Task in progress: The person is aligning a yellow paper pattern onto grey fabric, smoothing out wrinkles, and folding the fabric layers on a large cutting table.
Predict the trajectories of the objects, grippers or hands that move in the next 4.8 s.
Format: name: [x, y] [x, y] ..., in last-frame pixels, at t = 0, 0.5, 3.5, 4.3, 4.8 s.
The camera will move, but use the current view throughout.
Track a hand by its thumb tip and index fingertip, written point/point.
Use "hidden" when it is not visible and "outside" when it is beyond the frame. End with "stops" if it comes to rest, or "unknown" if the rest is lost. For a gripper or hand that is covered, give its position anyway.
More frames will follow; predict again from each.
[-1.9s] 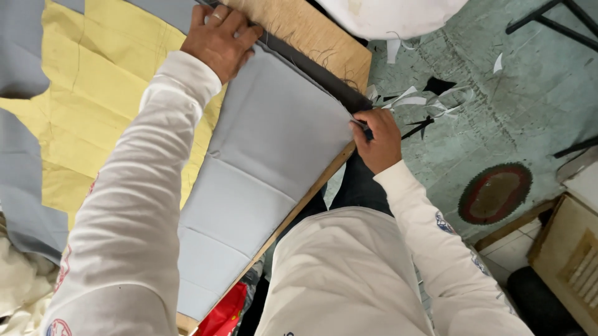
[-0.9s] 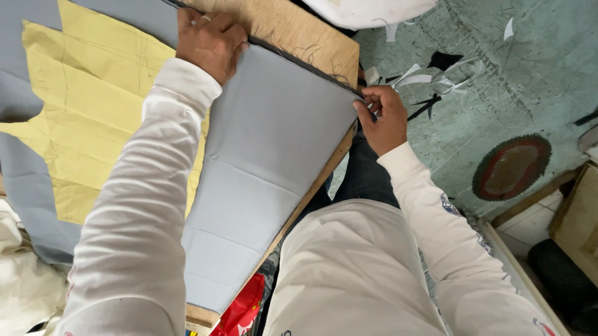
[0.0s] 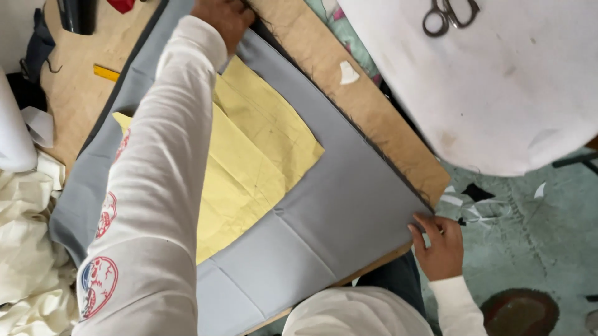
yellow paper trouser pattern: [229, 163] [229, 163] [229, 163] [231, 221] [229, 238]
grey fabric: [313, 210] [309, 209] [245, 314] stops
left hand: [232, 37]/[252, 19] [256, 59]/[239, 38] [209, 263]/[185, 267] [200, 243]/[189, 246] [178, 269]/[173, 270]
right hand: [410, 227]/[415, 215] [415, 225]/[420, 214] [359, 172]/[372, 136] [337, 145]/[342, 131] [418, 171]/[435, 179]

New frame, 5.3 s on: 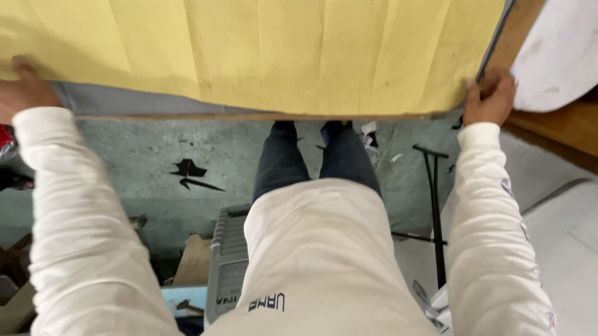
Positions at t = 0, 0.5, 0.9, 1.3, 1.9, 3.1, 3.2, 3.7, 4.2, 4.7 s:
yellow paper trouser pattern: [271, 47] [299, 64] [348, 63] [345, 75] [321, 47] [298, 70] [303, 71] [329, 70] [342, 65] [335, 75]
right hand: [469, 80]/[487, 75] [417, 118]/[421, 90] [426, 97]/[429, 96] [436, 111]/[429, 103] [437, 108]/[434, 99] [428, 97]/[430, 91] [428, 106]/[425, 93] [423, 88]/[430, 78] [429, 103]/[438, 85] [429, 91]/[435, 81]

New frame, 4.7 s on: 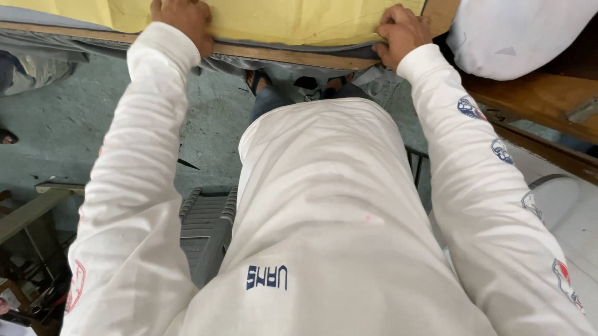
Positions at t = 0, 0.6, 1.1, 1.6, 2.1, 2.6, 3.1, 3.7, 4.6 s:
yellow paper trouser pattern: [271, 17] [240, 27] [247, 28] [302, 18] [334, 15] [320, 18] [328, 22] [235, 1] outside
left hand: [212, 36]/[208, 11] [312, 52]/[310, 31] [306, 58]/[308, 46] [285, 56]/[290, 38] [294, 22]/[290, 20] [292, 40]/[292, 28] unknown
right hand: [373, 45]/[380, 35] [372, 33]/[376, 33] [380, 61]/[372, 50] [382, 44]/[384, 45] [394, 29]/[393, 27] [390, 34]/[392, 32] [382, 55]/[385, 43] [358, 77]/[379, 49] [379, 65]/[381, 61]

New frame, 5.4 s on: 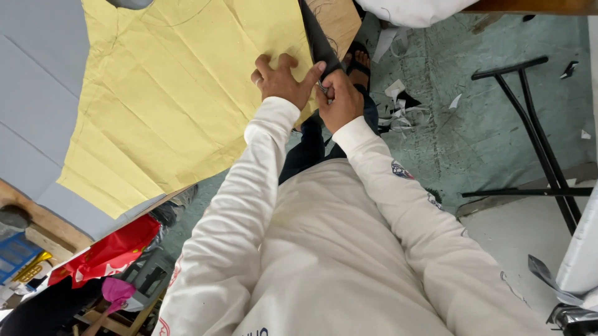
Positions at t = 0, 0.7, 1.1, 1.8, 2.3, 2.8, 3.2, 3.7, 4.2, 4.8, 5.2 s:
yellow paper trouser pattern: [182, 93] [184, 105] [179, 106] [215, 83] [165, 130] [152, 111] [162, 125] [152, 120] [159, 117] [158, 121] [169, 100]
grey fabric: [42, 84] [128, 205] stops
left hand: [321, 65]/[296, 66] [303, 94]/[289, 50] [308, 91]/[296, 46] [182, 135]/[161, 133] [140, 168]/[117, 168] [115, 179]/[91, 190] [103, 180]/[84, 193] [92, 195]/[85, 200] [124, 148]/[100, 142] [111, 159]/[91, 157] [230, 120]/[218, 100]
right hand: [318, 87]/[328, 88] [329, 86]/[327, 79] [317, 80]/[313, 72] [328, 114]/[299, 61] [272, 92]/[287, 49] [294, 93]/[294, 45] [286, 106]/[289, 44] [282, 99]/[293, 41] [293, 88]/[304, 35] [308, 87]/[311, 37] [310, 95]/[309, 41]

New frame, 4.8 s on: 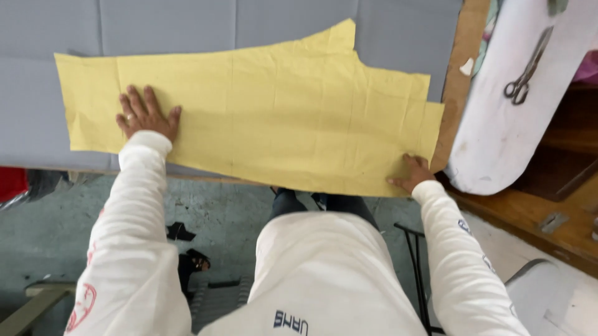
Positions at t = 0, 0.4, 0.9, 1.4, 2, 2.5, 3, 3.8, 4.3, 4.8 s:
yellow paper trouser pattern: [262, 117] [276, 109] [295, 136] [302, 152] [293, 137] [289, 133] [321, 126] [333, 135] [328, 144] [349, 146]
left hand: [177, 107]/[147, 86] [326, 163]/[330, 143] [336, 180]/[339, 172] [331, 175]/[330, 173] [268, 174]/[272, 168] [253, 171]/[253, 167] [224, 163]/[227, 152] [206, 157]/[210, 155] [235, 155]/[221, 140] [304, 162]/[308, 154]
right hand: [388, 181]/[404, 155] [391, 187]/[404, 156] [394, 195]/[403, 165] [404, 179]/[403, 178] [404, 179]/[404, 175] [405, 183]/[405, 175] [412, 182]/[412, 172] [411, 175]/[414, 172] [410, 179]/[412, 170] [410, 169]/[413, 168]

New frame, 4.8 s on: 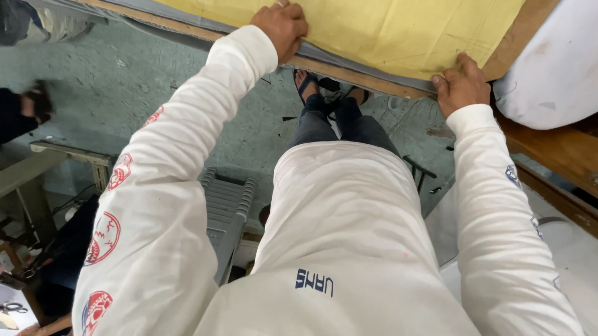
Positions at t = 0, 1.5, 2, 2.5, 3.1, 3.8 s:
yellow paper trouser pattern: [364, 26] [381, 34] [389, 30] [385, 31] [354, 36] [299, 14]
right hand: [436, 76]/[442, 77] [441, 72]/[447, 78] [443, 67]/[450, 74] [441, 72]/[447, 69] [426, 94]/[436, 73] [433, 99]/[432, 82]

